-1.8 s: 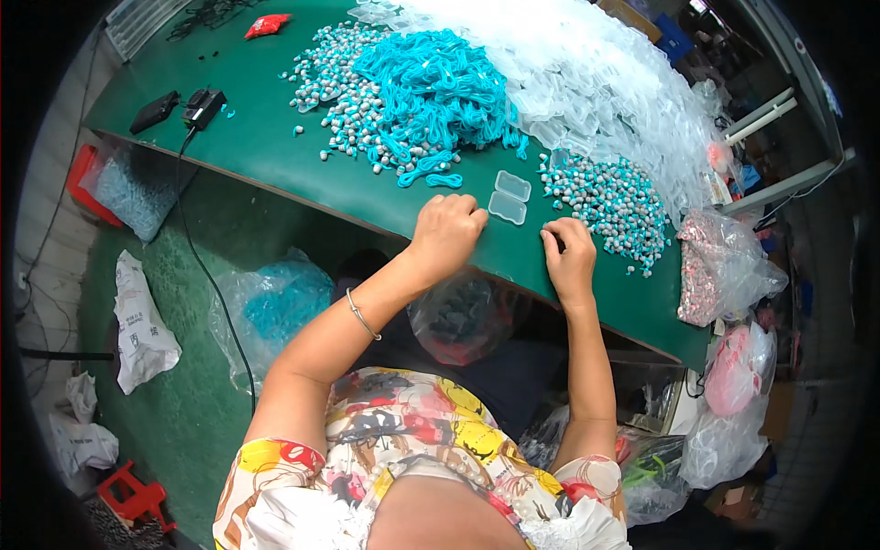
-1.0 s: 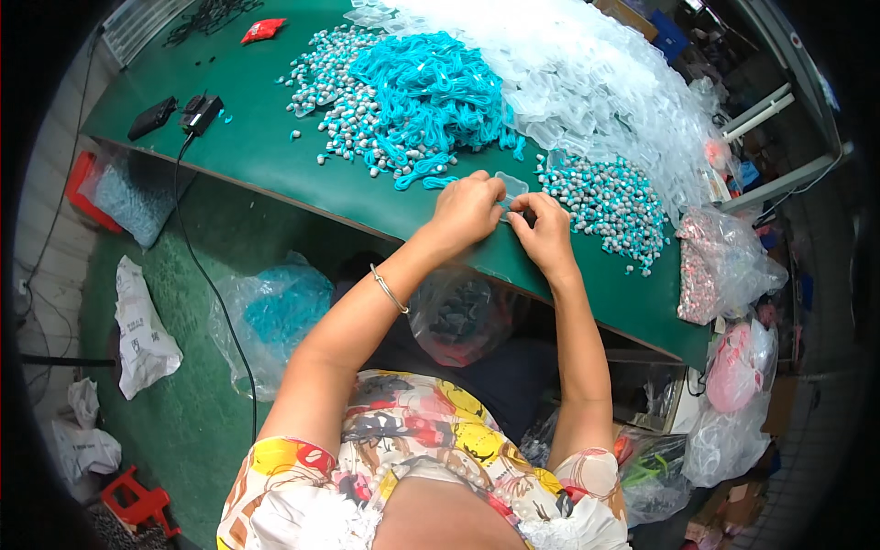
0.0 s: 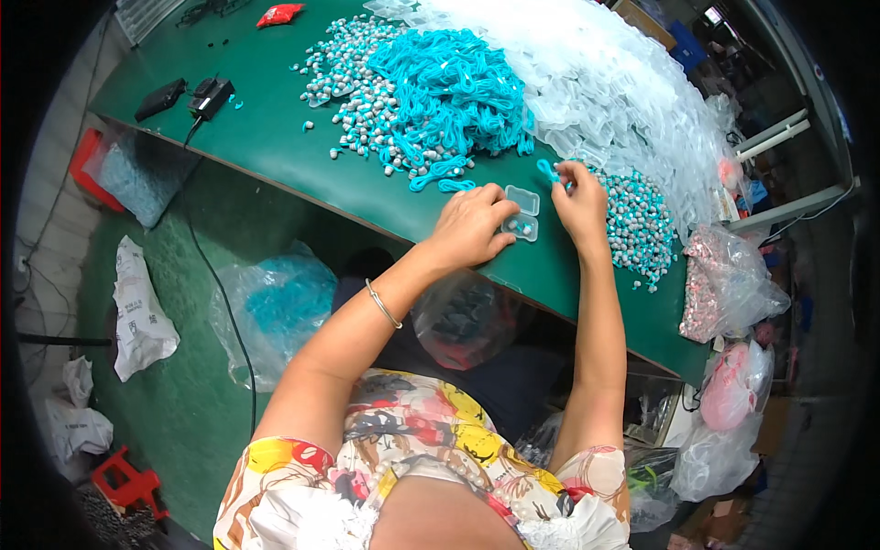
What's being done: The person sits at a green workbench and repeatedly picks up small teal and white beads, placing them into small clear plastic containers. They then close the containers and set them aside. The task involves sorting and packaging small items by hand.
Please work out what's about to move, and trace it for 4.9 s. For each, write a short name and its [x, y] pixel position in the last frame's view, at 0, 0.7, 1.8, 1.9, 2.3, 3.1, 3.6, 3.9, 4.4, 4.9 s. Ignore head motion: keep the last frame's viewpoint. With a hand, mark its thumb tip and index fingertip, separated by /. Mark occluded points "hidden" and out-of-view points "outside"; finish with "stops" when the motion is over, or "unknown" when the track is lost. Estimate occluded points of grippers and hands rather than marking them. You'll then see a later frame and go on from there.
clear hinged plastic case: [521, 213] [520, 216] [525, 242] [526, 249] [529, 272] hidden hidden hidden hidden hidden
coiled teal cord: [551, 173] [519, 222] hidden hidden hidden hidden hidden hidden hidden hidden
left hand: [510, 239]/[516, 210] [506, 238]/[512, 207] [515, 242]/[506, 230] [515, 249]/[504, 238] [516, 271]/[506, 260] [562, 267]/[565, 257] [555, 292]/[557, 283] [552, 292]/[555, 286] [559, 288]/[560, 277] [560, 290]/[559, 279]
right hand: [555, 185]/[557, 172] [538, 224]/[535, 213] [521, 252]/[525, 235] [521, 259]/[525, 242] [525, 282]/[530, 263] [572, 154]/[575, 141] [513, 22]/[530, 15] [506, 39]/[526, 36] [530, 76]/[537, 82] [535, 56]/[544, 49]

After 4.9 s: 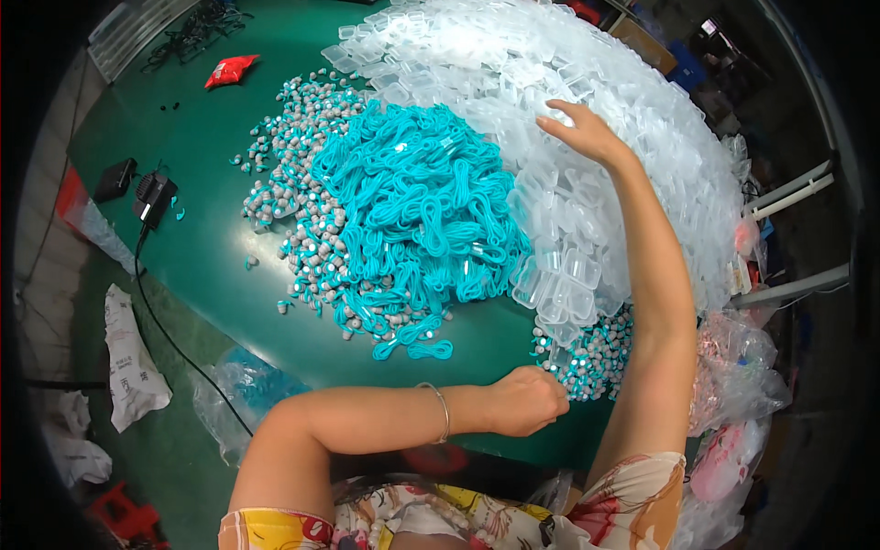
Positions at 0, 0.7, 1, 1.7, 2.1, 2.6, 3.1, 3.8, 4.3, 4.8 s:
clear hinged plastic case: hidden [512, 336] [512, 336] [492, 359] [490, 375] [500, 393] [500, 393] [501, 391] [495, 397] [494, 396]
teal and white bead: hidden hidden hidden hidden hidden [380, 337] [462, 375] [485, 400] stops
left hand: [549, 424]/[549, 413] [550, 406]/[553, 398] [542, 410]/[543, 403] [440, 385]/[444, 381] [355, 316]/[348, 306] [371, 342]/[375, 326] [452, 380]/[460, 368] [482, 402]/[484, 392] [479, 414]/[489, 387] [477, 411]/[485, 385]
right hand: [537, 125]/[548, 106] [519, 171]/[525, 166] [528, 191]/[538, 165] [490, 386]/[494, 379] [491, 400]/[496, 398] [526, 406]/[530, 402] [544, 350]/[549, 346] [505, 409]/[508, 410] [497, 358]/[501, 349] [486, 332]/[495, 319]

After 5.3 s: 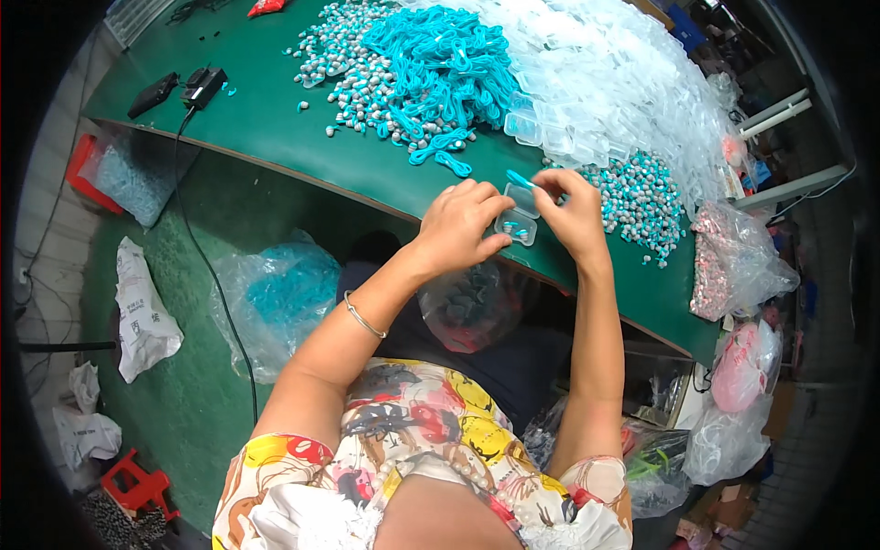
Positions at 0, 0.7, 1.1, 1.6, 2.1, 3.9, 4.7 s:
coiled teal cord: [523, 181] [516, 220] [521, 223] [517, 223] [520, 225] hidden hidden
left hand: [503, 241]/[510, 206] [502, 241]/[508, 204] [503, 240]/[509, 205] [502, 243]/[522, 199] [502, 240]/[520, 202] [503, 308]/[508, 297] [412, 146]/[420, 135]
right hand: [538, 193]/[538, 184] [535, 224]/[533, 214] [535, 208]/[539, 194] [537, 226]/[542, 213] [540, 248]/[540, 235] [521, 140]/[526, 121] [527, 183]/[528, 178]

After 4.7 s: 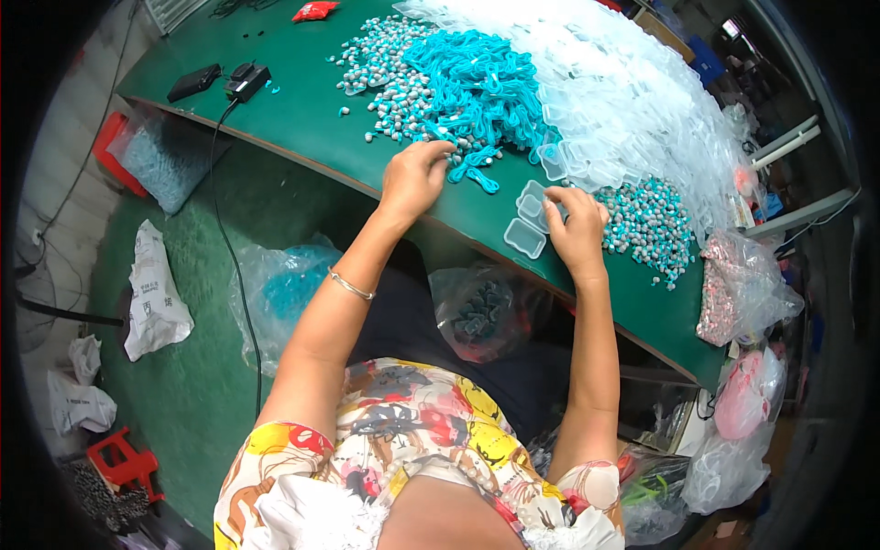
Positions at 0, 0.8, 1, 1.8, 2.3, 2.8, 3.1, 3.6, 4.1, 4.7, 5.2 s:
coiled teal cord: [483, 179] [483, 179] [483, 179] [483, 179] [483, 179] [483, 179] [483, 179] [521, 190] [520, 237] stops
teal and white bead: hidden [434, 152] [444, 162] [515, 244] [514, 245] [512, 245] [511, 245] [511, 245] hidden hidden hidden
left hand: [444, 160]/[452, 150] [425, 158]/[434, 149] [436, 162]/[444, 153] [509, 247]/[513, 240] [512, 246]/[516, 237] [511, 258]/[517, 227] [511, 259]/[515, 229] [513, 259]/[519, 230] [512, 257]/[513, 223] [513, 259]/[512, 227] [514, 250]/[519, 220]
right hand: [547, 201]/[548, 197] [656, 465]/[656, 473] [659, 463]/[665, 466] [582, 233]/[589, 230] [534, 258]/[539, 255] [527, 250]/[531, 248] [530, 209]/[532, 203] [525, 201]/[529, 191] [534, 239]/[532, 230] [536, 219]/[534, 206] [534, 251]/[535, 227]

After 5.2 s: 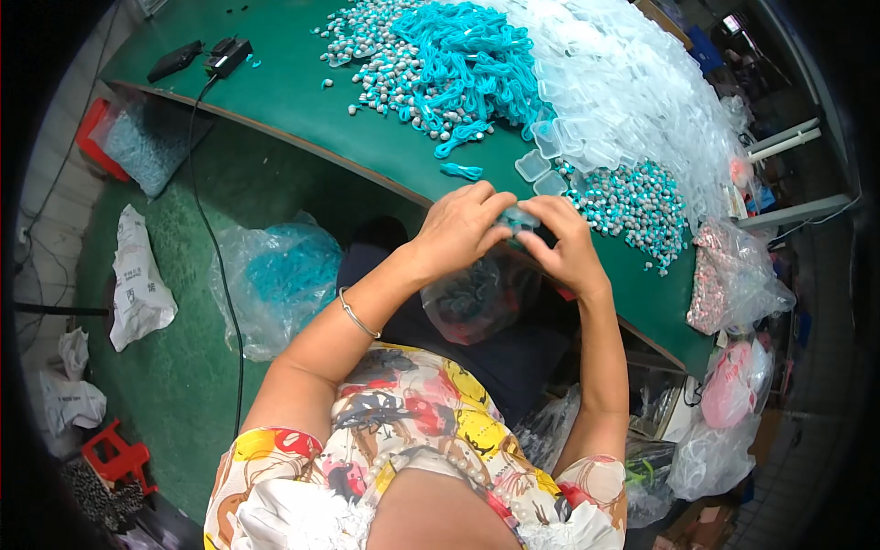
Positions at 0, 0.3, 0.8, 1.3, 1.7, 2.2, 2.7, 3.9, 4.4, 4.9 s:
clear hinged plastic case: [517, 221] [515, 228] [514, 293] hidden hidden hidden hidden hidden hidden hidden
clear hinged plastic case: [542, 175] [542, 175] [539, 180] [510, 195] stops
coiled teal cord: [461, 170] [461, 170] [461, 170] [461, 170] [461, 170] [461, 170] [461, 170] [489, 164] [507, 201] [512, 204]
teal and white bead: hidden hidden hidden hidden hidden [432, 146] [504, 210] hidden [502, 215] [502, 214]
left hand: [504, 230]/[509, 199] [506, 232]/[502, 218] [514, 293]/[505, 281] [441, 138]/[442, 135] [432, 142]/[427, 142] [420, 151]/[425, 140] [505, 212]/[502, 202] [505, 227]/[505, 205] [497, 227]/[499, 192] [498, 227]/[498, 190]
right hand: [525, 232]/[527, 206] [512, 239]/[515, 221] [550, 206]/[549, 197] [512, 224]/[514, 217] [542, 211]/[545, 203] [563, 174]/[563, 166] [526, 214]/[531, 210] [495, 173]/[498, 160] [521, 208]/[525, 199] [529, 186]/[528, 169]

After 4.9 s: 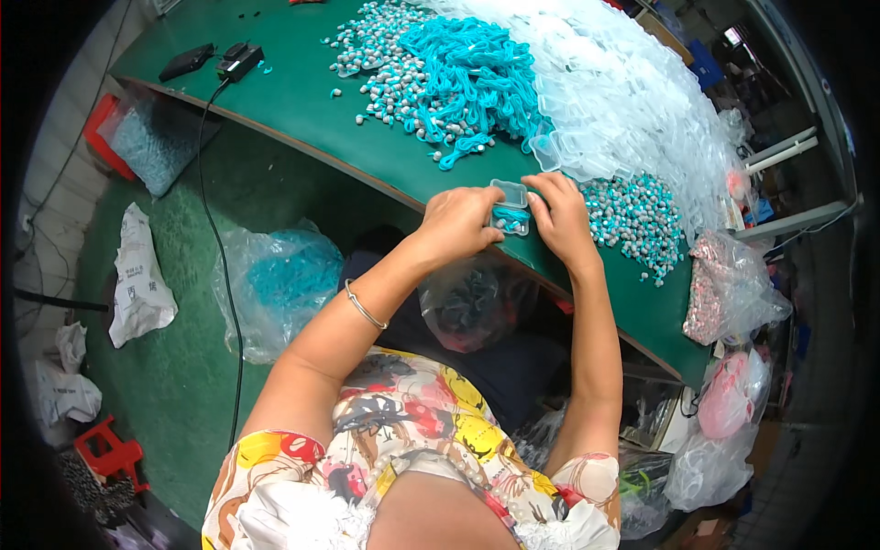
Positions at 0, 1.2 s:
clear hinged plastic case: [510, 208] [508, 227]
right hand: [527, 197]/[527, 181] [508, 238]/[514, 223]

